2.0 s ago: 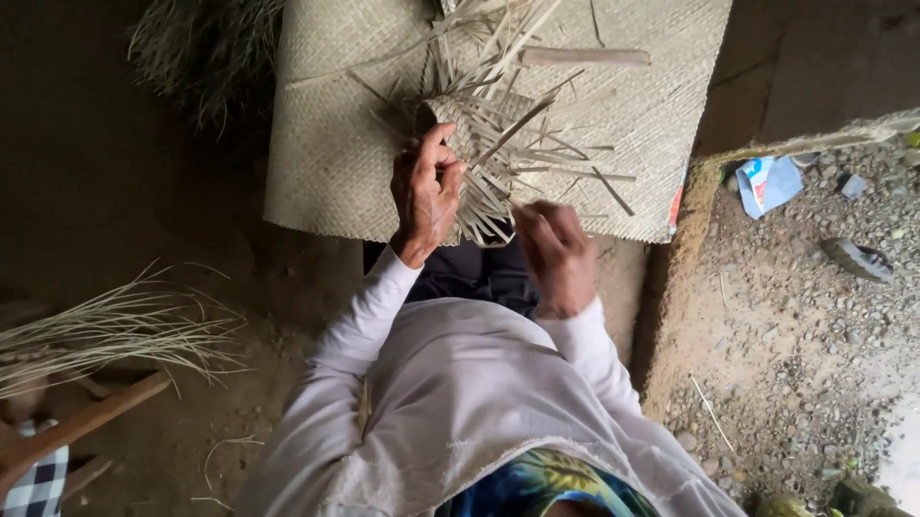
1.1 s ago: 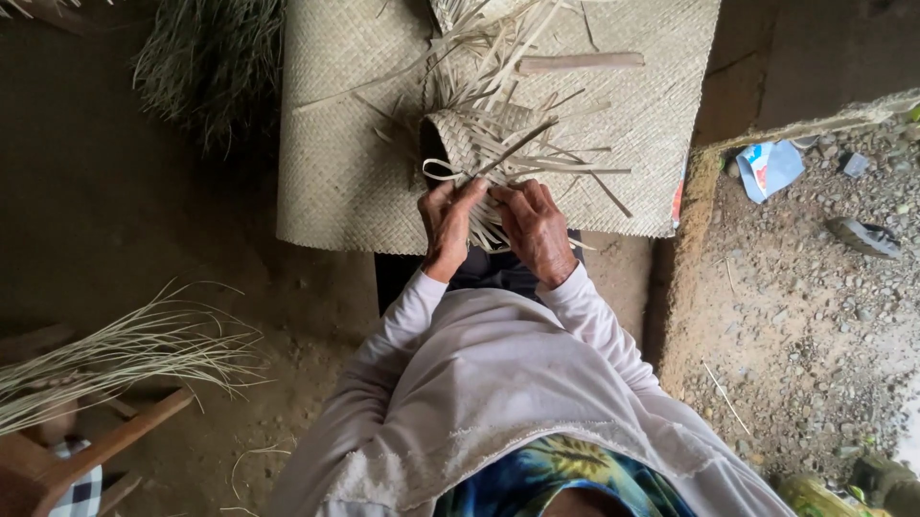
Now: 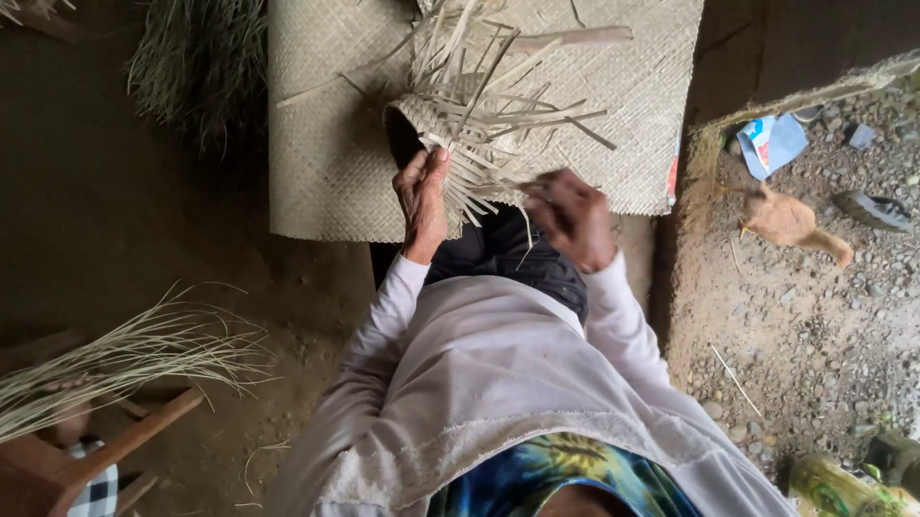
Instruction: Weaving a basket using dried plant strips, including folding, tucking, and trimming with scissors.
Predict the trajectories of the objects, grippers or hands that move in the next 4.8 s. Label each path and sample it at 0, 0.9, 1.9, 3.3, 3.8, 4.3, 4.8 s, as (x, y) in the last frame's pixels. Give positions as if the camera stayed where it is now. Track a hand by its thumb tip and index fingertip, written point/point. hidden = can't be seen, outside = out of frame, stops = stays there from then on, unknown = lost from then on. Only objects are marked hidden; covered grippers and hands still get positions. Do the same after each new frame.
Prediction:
right hand: (531, 199)/(526, 192) (463, 143)/(437, 129) (470, 162)/(469, 159) (469, 162)/(467, 161) (465, 156)/(468, 158) (507, 180)/(502, 179) (505, 182)/(506, 183)

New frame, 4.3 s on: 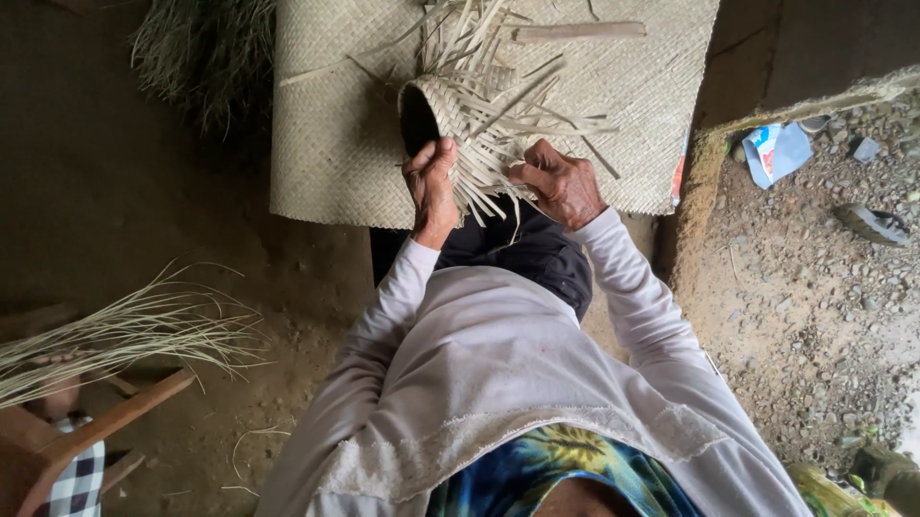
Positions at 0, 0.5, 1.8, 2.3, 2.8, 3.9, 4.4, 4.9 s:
partly woven basket: (460, 132) (458, 132) (473, 112) (470, 116) (466, 129) (464, 133) (465, 136) (467, 140)
left hand: (451, 138)/(454, 143) (467, 141)/(463, 156) (486, 123)/(473, 128) (462, 113)/(467, 126) (461, 130)/(464, 134) (457, 141)/(463, 146) (460, 143)/(464, 153) (462, 149)/(466, 155)
right hand: (517, 175)/(512, 175) (514, 178)/(515, 179) (512, 121)/(512, 122) (533, 136)/(521, 131) (512, 171)/(498, 164) (501, 177)/(490, 178) stops

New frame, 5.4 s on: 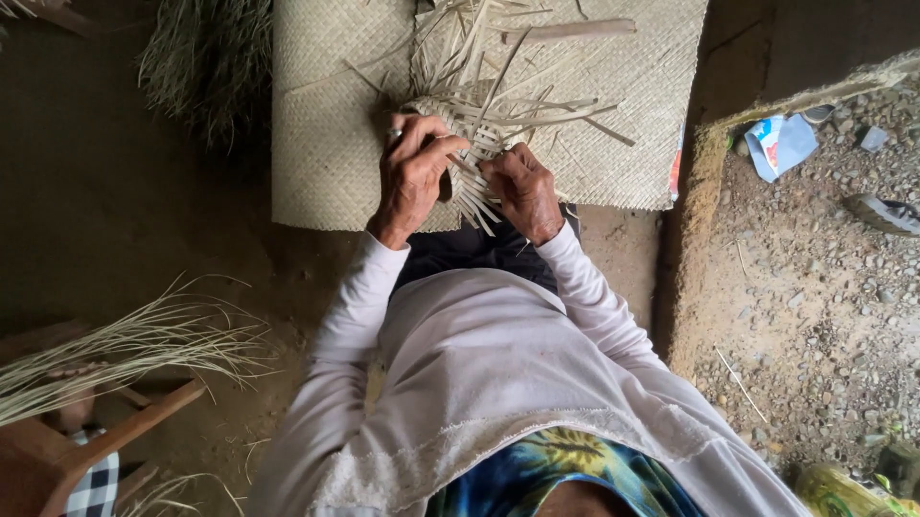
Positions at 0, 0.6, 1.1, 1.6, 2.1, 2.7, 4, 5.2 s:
left hand: (460, 147)/(471, 141) (463, 147)/(454, 151) (455, 157)/(452, 158) (454, 163)/(454, 159) (460, 173)/(457, 163) (461, 175)/(459, 162) (475, 171)/(464, 165) (444, 163)/(441, 163)

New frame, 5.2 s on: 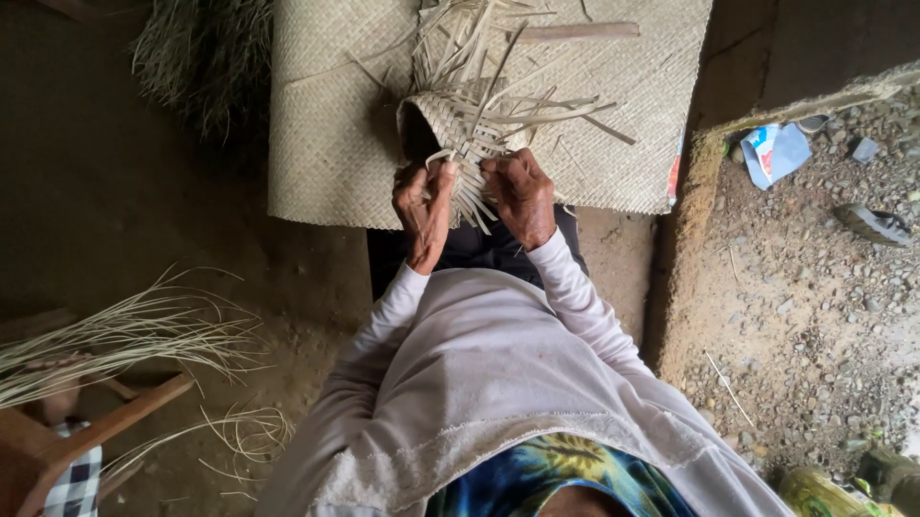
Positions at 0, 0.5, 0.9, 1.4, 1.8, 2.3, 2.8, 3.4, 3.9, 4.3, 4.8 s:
left hand: (452, 165)/(448, 164) (476, 165)/(470, 176) (468, 169)/(464, 173) (458, 164)/(451, 181) (454, 153)/(453, 167) (470, 167)/(469, 166) (469, 171)/(469, 162) (459, 135)/(465, 152) (441, 134)/(447, 135) (444, 145)/(445, 144) (451, 152)/(450, 146)
right hand: (485, 175)/(487, 172) (485, 182)/(485, 180) (493, 190)/(477, 178) (532, 217)/(509, 194) (558, 209)/(559, 182) (492, 178)/(494, 177) (483, 181)/(493, 176) (567, 184)/(515, 187) (505, 188)/(492, 172) (506, 186)/(493, 183) (510, 188)/(490, 182)

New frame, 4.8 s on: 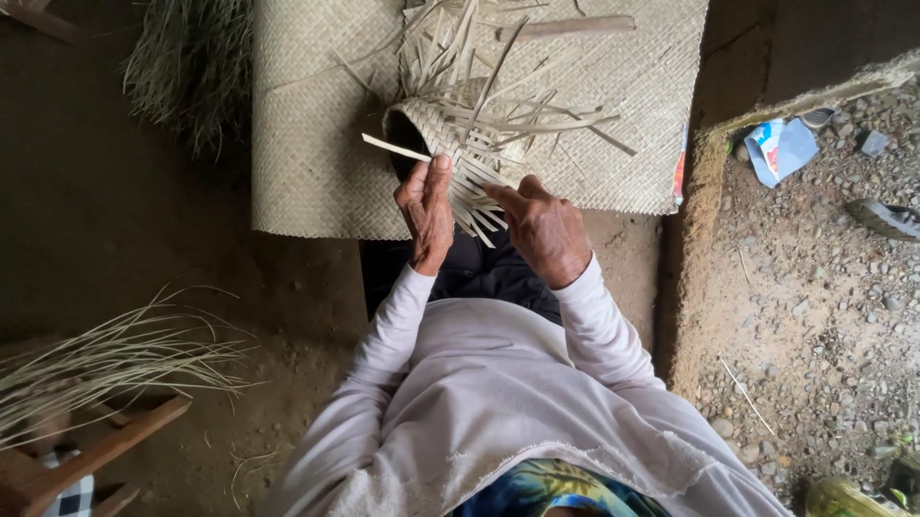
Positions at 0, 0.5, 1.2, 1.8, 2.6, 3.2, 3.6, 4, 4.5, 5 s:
left hand: (446, 163)/(445, 156) (446, 164)/(446, 155) (450, 161)/(458, 165) (463, 168)/(461, 163) (453, 170)/(454, 169) (458, 173)/(458, 166) (464, 175)/(460, 167) (467, 179)/(463, 172) (471, 175)/(462, 167) (468, 171)/(465, 164)
right hand: (506, 199)/(486, 193) (498, 199)/(478, 189) (487, 196)/(484, 193) stops

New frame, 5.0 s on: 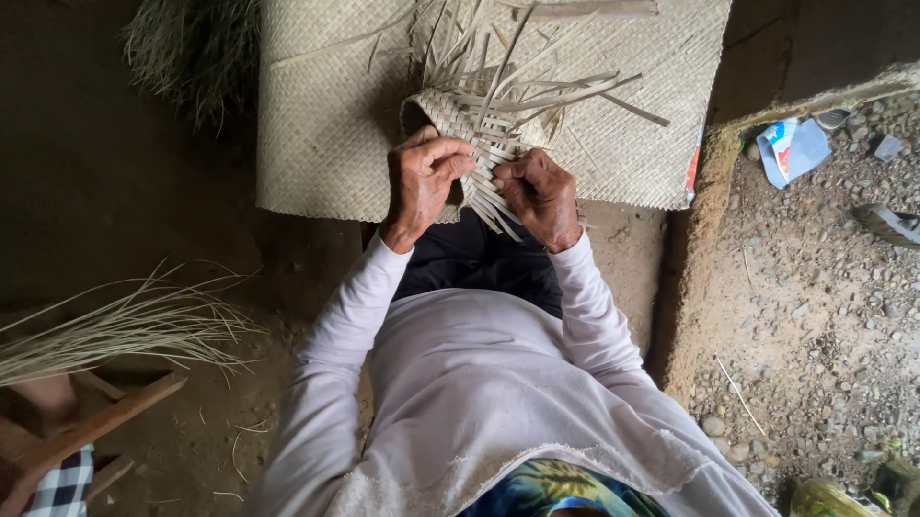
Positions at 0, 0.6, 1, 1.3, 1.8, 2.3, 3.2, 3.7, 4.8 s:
left hand: (478, 158)/(475, 151) (472, 157)/(479, 157) (469, 156)/(464, 151) (453, 148)/(420, 130) (482, 161)/(478, 170) (478, 164)/(471, 169) (470, 143)/(466, 167) (467, 171)/(457, 183) (456, 148)/(463, 158)
right hand: (494, 179)/(500, 176) (494, 180)/(497, 177) (489, 181)/(494, 177) (490, 177)/(493, 175) (487, 181)/(487, 178) (502, 192)/(479, 173) (567, 233)/(591, 205) (496, 187)/(496, 182) (516, 191)/(494, 177)

